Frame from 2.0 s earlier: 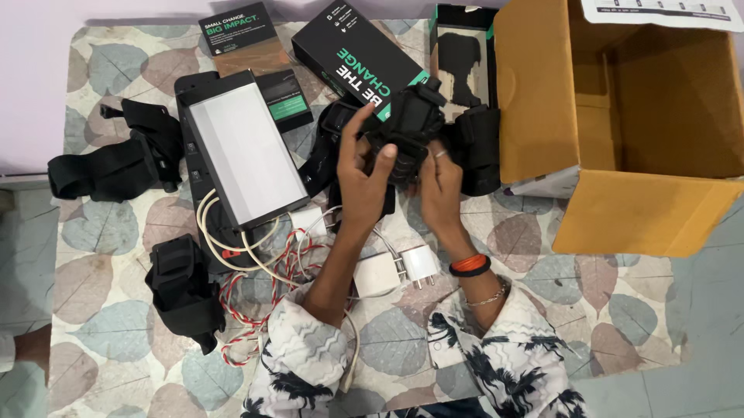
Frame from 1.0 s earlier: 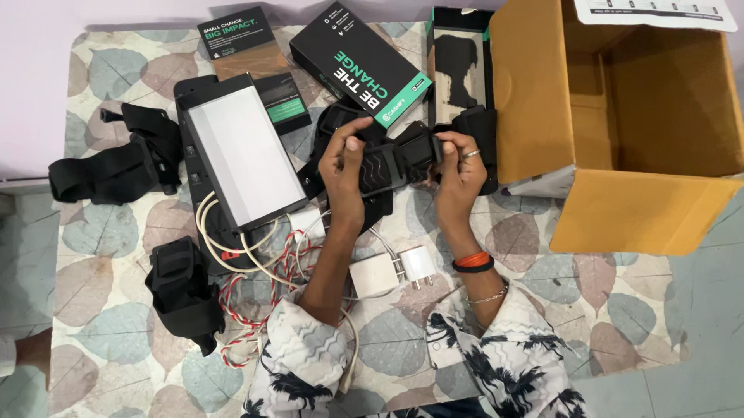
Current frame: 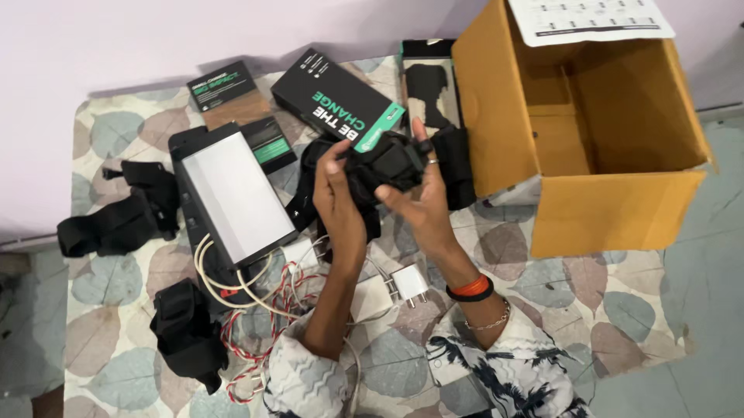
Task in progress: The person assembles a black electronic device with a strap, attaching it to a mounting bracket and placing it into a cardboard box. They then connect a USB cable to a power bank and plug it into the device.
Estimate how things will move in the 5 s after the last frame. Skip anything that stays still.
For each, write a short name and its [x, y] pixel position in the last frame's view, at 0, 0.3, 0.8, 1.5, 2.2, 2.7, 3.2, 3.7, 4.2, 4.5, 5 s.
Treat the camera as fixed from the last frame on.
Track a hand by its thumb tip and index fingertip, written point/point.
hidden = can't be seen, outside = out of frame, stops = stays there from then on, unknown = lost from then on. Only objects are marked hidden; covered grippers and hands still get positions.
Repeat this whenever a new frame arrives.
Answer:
bundled black strap mount: [386, 165] [409, 145] [556, 86] [602, 98] [602, 136] [569, 152] stops
black head strap with phone clamp: [456, 166] [456, 166] [456, 166] [456, 166] [456, 166] [456, 166] [450, 168] [435, 174] [376, 188] [356, 192] [390, 198]
left hand: [330, 162]/[350, 145] [373, 155]/[373, 128] [550, 126]/[522, 81] [605, 126]/[598, 91] [583, 131]/[576, 121] [530, 130]/[541, 120] [454, 201]/[457, 154] [413, 181]/[418, 162] [345, 158]/[355, 144] [323, 158]/[337, 146] [361, 157]/[357, 132]
right hand: [378, 188]/[416, 123] [395, 193]/[467, 93] [585, 108]/[625, 56] [631, 111]/[632, 85] [648, 133]/[662, 86] [603, 107]/[602, 87] [497, 133]/[488, 115] [435, 166]/[431, 141] [405, 176]/[399, 136] [420, 167]/[420, 157] [450, 142]/[435, 148]

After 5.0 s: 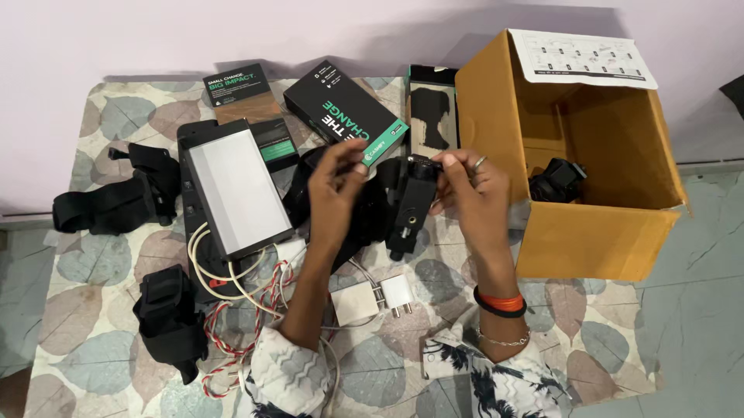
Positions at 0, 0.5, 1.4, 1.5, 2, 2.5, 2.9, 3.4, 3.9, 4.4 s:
black head strap with phone clamp: [389, 207] [392, 212] [404, 185] [405, 185] [384, 197] [383, 201] [383, 201] [375, 205] [375, 203] [368, 204]
left hand: [366, 166]/[365, 142] [389, 207]/[396, 169] [401, 197]/[379, 180] [404, 198]/[384, 182] [383, 183]/[384, 178] [362, 171]/[368, 166] [364, 173]/[369, 167] [355, 171]/[363, 170] [364, 173]/[376, 176] [333, 165]/[355, 165]
right hand: [451, 160]/[436, 164] [433, 163]/[420, 175] [385, 187]/[412, 146] [393, 182]/[415, 142] [374, 204]/[390, 185] [373, 237]/[384, 175] [373, 237]/[369, 172] [363, 236]/[371, 187] [371, 239]/[372, 202] [370, 226]/[384, 206]

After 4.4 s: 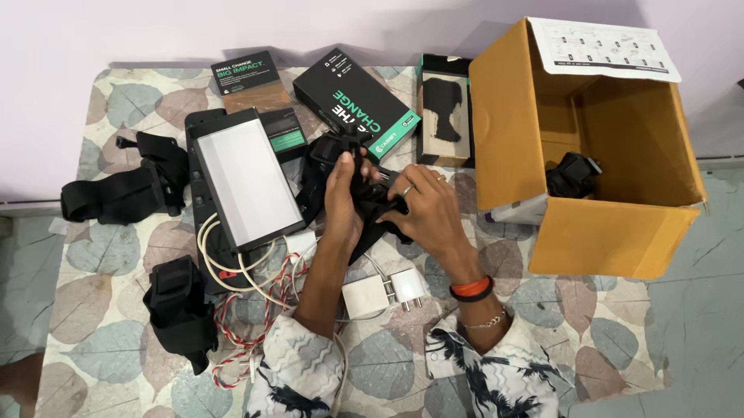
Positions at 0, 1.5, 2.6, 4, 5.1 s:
left hand: [343, 155]/[365, 155] [386, 172]/[371, 155] [363, 161]/[346, 147] [357, 162]/[352, 157] [321, 159]/[318, 155]
right hand: [380, 218]/[395, 197] [412, 180]/[426, 187] [399, 267]/[386, 237] [371, 205]/[371, 191] [374, 292]/[357, 249]

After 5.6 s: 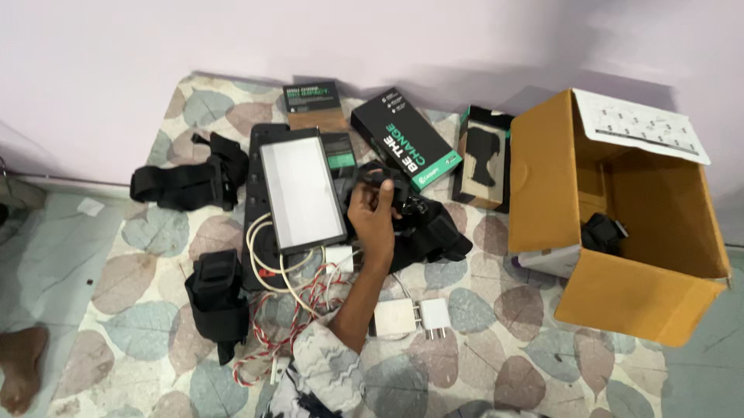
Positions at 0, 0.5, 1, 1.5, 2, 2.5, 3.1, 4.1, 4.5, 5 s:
black head strap with phone clamp: [416, 221] [410, 232] [432, 223] [425, 226] [420, 212] [405, 200] [425, 215] [448, 214] [440, 220] [436, 220]
left hand: [388, 182]/[383, 176] [392, 184]/[389, 187] [435, 201]/[423, 173] [432, 200]/[424, 177] [420, 195]/[394, 167] [384, 184]/[361, 172] [422, 197]/[416, 171] [449, 219]/[444, 198] [438, 203]/[440, 196] [434, 199]/[433, 186]
right hand: [436, 256]/[439, 226] [410, 230]/[408, 202] [442, 210]/[444, 205] [447, 211]/[441, 206] [442, 233]/[450, 208] [439, 222]/[432, 209] [445, 215]/[446, 203] [469, 213]/[457, 231] [462, 216]/[453, 232] [467, 212]/[459, 215]

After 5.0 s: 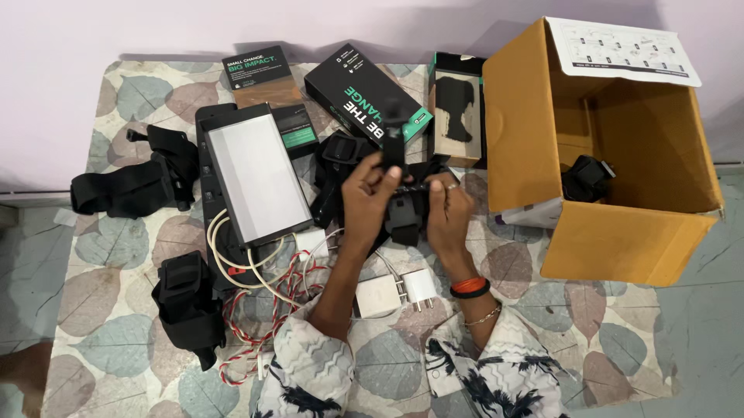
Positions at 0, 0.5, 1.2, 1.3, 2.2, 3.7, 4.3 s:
black head strap with phone clamp: [405, 192] [388, 186] [388, 195] [389, 195] [398, 191] [411, 189] [408, 180]
left hand: [399, 169]/[398, 154] [363, 159]/[372, 148] [370, 163]/[394, 152] [373, 167]/[395, 152] [391, 173]/[376, 136] [391, 183]/[399, 147] [394, 183]/[394, 159]
right hand: [436, 179]/[430, 183] [415, 212]/[413, 170] [376, 241]/[394, 189] [382, 238]/[397, 188] [424, 210]/[417, 192] [436, 178]/[444, 170] [403, 192]/[445, 151]

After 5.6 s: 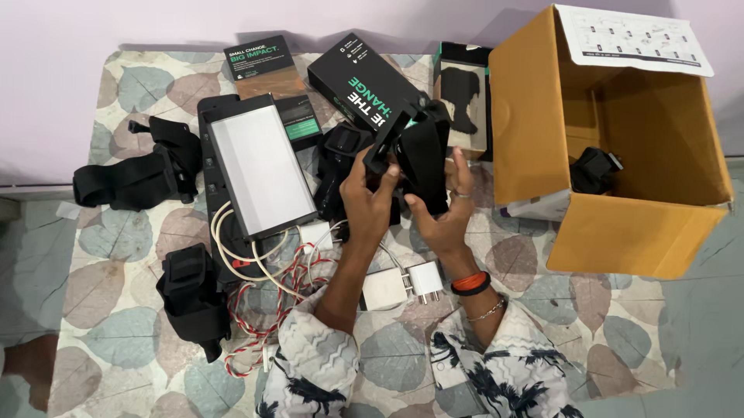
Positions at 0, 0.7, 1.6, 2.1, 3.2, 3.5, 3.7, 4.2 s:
black head strap with phone clamp: [418, 151] [417, 147] [415, 154] [445, 161] [434, 146] [425, 146] stops
left hand: [396, 164]/[384, 145] [382, 160]/[398, 168] [383, 161]/[398, 199] [387, 159]/[419, 181] [423, 181]/[410, 162] [408, 175]/[398, 156] [403, 174]/[396, 155] [400, 169]/[395, 155]
right hand: [406, 194]/[458, 149] [416, 184]/[435, 165] [420, 196]/[435, 165] [435, 191]/[476, 159] [435, 179]/[458, 144] [430, 181]/[448, 155] [435, 180]/[437, 161] [430, 181]/[438, 162]

